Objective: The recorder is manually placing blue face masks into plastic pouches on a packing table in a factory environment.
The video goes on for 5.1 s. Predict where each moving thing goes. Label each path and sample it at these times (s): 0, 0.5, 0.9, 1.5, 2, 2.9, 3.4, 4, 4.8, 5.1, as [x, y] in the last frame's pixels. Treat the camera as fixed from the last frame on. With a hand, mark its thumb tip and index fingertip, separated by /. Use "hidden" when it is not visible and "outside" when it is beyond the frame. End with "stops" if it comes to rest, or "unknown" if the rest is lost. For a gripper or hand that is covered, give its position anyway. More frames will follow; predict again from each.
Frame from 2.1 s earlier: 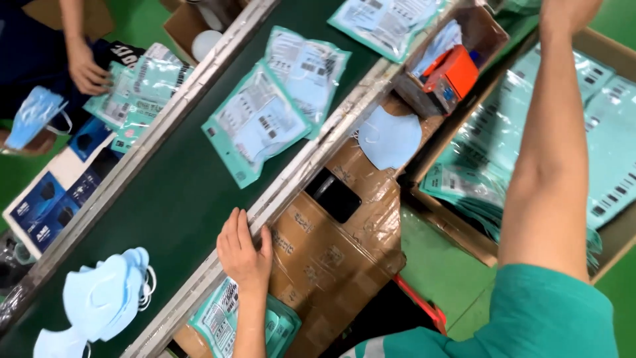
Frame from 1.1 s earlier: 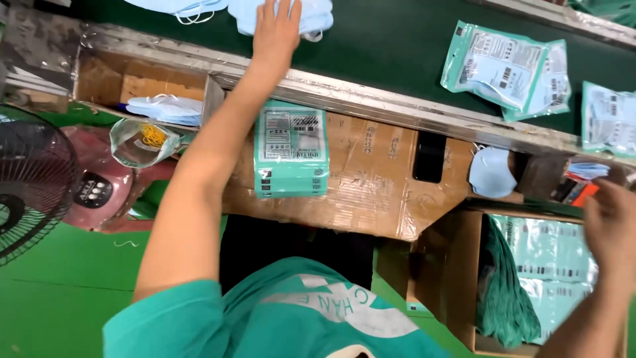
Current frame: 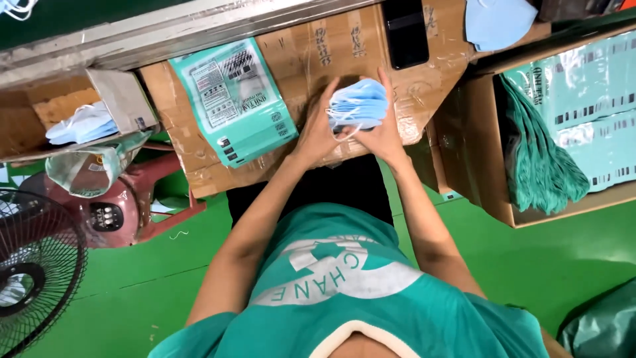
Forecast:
stack of blue face masks: [358, 104] [355, 88] [339, 93] [278, 138] [278, 133] [266, 88] [282, 103] [315, 135] [324, 168] [340, 165]
teal plastic pouch: [231, 97] [231, 97] [233, 95] [206, 96] [238, 91] [255, 83] [280, 98] [309, 134] [331, 164] [356, 164]
left hand: [358, 131]/[325, 75] [345, 115]/[316, 73] [248, 135]/[250, 115] [268, 146]/[247, 118] [236, 138]/[196, 120] [278, 134]/[285, 125] [335, 202]/[341, 184] [311, 138]/[311, 131] [285, 147]/[283, 148] [303, 157]/[299, 155]
right hand: [343, 126]/[380, 68] [369, 104]/[370, 84] [369, 84]/[358, 75] [300, 123]/[300, 112] [305, 118]/[309, 102] [315, 122]/[306, 112] [332, 123]/[332, 109] [344, 134]/[344, 122] [336, 131]/[339, 128] [340, 155]/[344, 146]

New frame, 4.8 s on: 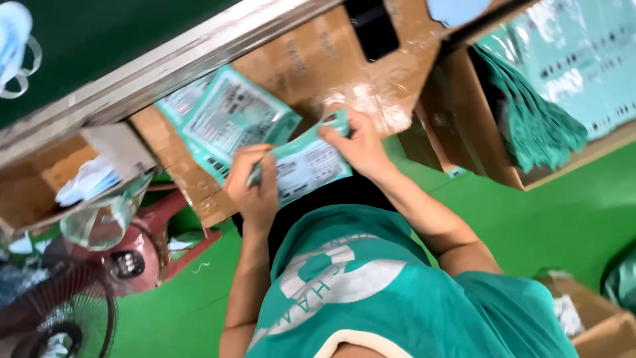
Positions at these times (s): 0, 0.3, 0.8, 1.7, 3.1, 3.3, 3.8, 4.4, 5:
teal plastic pouch: [308, 164] [327, 160] [334, 170] hidden outside stops
stack of blue face masks: hidden hidden hidden outside outside outside [107, 39] [312, 117] [320, 125]
teal plastic pouch: [238, 117] [238, 117] [238, 117] [253, 112] [219, 116] [215, 123] stops
left hand: [274, 155]/[272, 156] [292, 161]/[287, 160] [309, 170]/[305, 165] [214, 158]/[195, 147] [188, 134]/[163, 115] [136, 100]/[78, 78] outside [346, 123]/[301, 75] [341, 116]/[320, 75]
right hand: [322, 130]/[325, 127] [328, 153]/[329, 143] [318, 170]/[318, 159] [295, 69]/[290, 50] [294, 69]/[280, 64] [290, 73]/[277, 70] [313, 73]/[320, 25] [345, 107]/[359, 55] [333, 130]/[360, 62]

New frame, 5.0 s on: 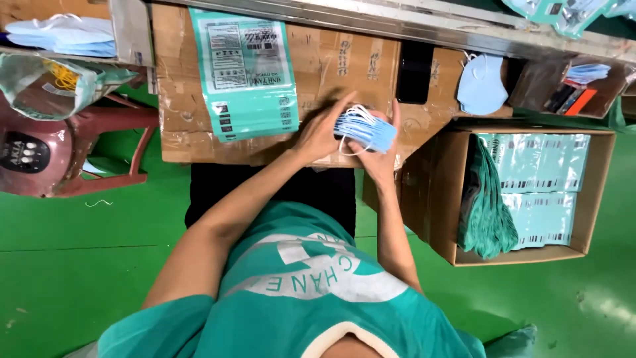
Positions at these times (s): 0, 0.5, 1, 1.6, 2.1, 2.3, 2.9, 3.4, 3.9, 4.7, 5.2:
stack of blue face masks: [365, 129] [370, 118] [357, 113] [276, 120] [306, 113] [304, 119] [329, 57] [347, 128] [346, 155] [361, 179] [363, 191]
teal plastic pouch: [245, 70] [245, 70] [244, 80] [216, 74] [296, 30] [282, 47] [306, 63] [318, 126] [325, 143] [327, 160] [333, 172]
left hand: [347, 135]/[352, 91] [353, 127]/[350, 90] [256, 120]/[261, 108] [264, 104]/[263, 100] [282, 111]/[267, 95] [275, 102]/[272, 88] [308, 123]/[303, 110] [305, 128]/[308, 90] [281, 110]/[274, 117] [305, 148]/[303, 141] [302, 132]/[301, 129]
right hand: [348, 142]/[396, 101] [381, 135]/[390, 115] [384, 112]/[390, 101] [308, 108]/[309, 96] [326, 104]/[332, 96] [312, 108]/[322, 93] [324, 117]/[316, 108] [315, 139]/[326, 131] [353, 112]/[351, 114] [326, 157]/[333, 146] [332, 149]/[337, 141]

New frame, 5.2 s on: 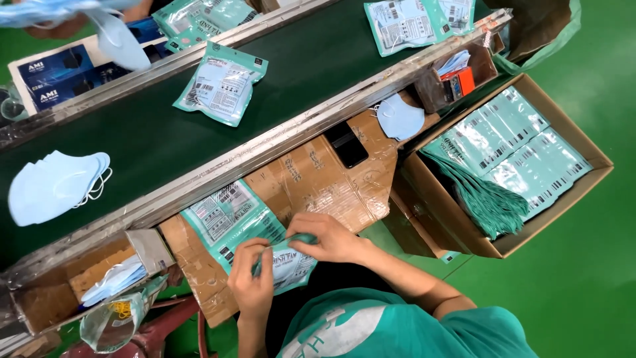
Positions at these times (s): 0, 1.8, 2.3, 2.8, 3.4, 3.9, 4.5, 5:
teal plastic pouch: [286, 264] [232, 125] stops
stack of blue face masks: hidden [54, 205] [54, 205] [54, 205] [54, 205] [102, 171] [226, 181] [182, 343]
left hand: [269, 249]/[265, 249] [443, 293]/[455, 270] unknown
right hand: [293, 245]/[292, 238] [330, 201]/[323, 199] [327, 193]/[320, 190] [328, 192]/[319, 188] [337, 184]/[322, 180] [326, 183]/[311, 180] [295, 199]/[294, 165] [166, 296]/[143, 292]

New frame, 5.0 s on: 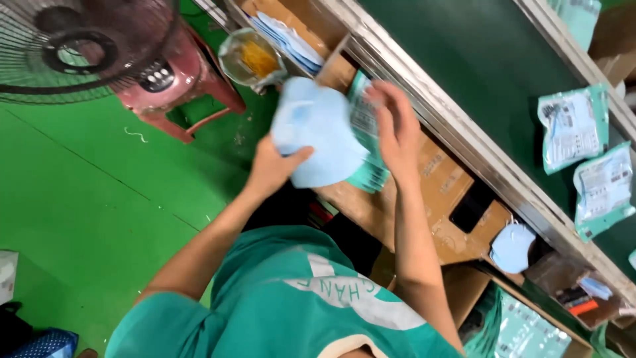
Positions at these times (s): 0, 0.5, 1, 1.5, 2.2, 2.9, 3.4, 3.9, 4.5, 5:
stack of blue face masks: [316, 134] [291, 132] [474, 219] [459, 222] [462, 216] [410, 178] [411, 196] [423, 193] [448, 148] [457, 200]
teal plastic pouch: [366, 134] [366, 134] [366, 134] [366, 134] [366, 134] [397, 127] [421, 141] [432, 140] [435, 149] [460, 198]
single blue face mask: [288, 42] [315, 46] hidden hidden hidden hidden hidden hidden hidden hidden
left hand: [312, 151]/[305, 134] [278, 134]/[287, 123] [435, 210]/[459, 172] [431, 232]/[454, 185] [432, 213]/[449, 189] [407, 157]/[415, 154] [417, 162]/[421, 159] [409, 170]/[407, 160] [407, 216]/[409, 214] [443, 187]/[451, 183]
right hand: [375, 110]/[376, 85] [341, 69]/[338, 61] [440, 222]/[508, 210] [427, 225]/[482, 219] [445, 227]/[450, 221] [418, 175]/[423, 169] [413, 189]/[420, 188] [430, 187]/[448, 180] [425, 192]/[419, 188] [450, 210]/[466, 204]

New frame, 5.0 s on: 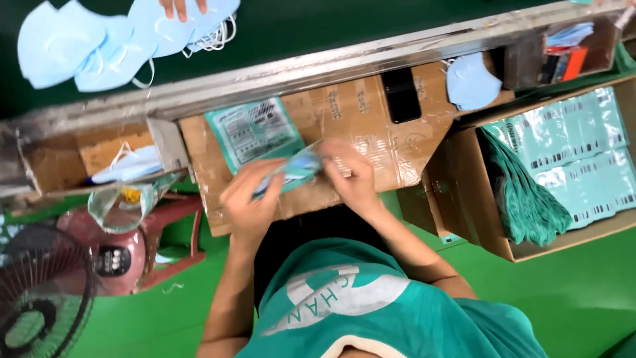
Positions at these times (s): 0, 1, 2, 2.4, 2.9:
stack of blue face masks: [293, 172] [299, 190] [288, 189] [294, 151] hidden
teal plastic pouch: [290, 171] [306, 185] [298, 184] [278, 146] [205, 59]
left hand: [280, 171]/[277, 165] [284, 178]/[284, 175] [253, 173]/[251, 171] [244, 161]/[217, 137] outside
right hand: [320, 164]/[321, 149] [327, 177]/[333, 167] [345, 165]/[345, 157] [329, 140]/[327, 126] [339, 115]/[337, 107]

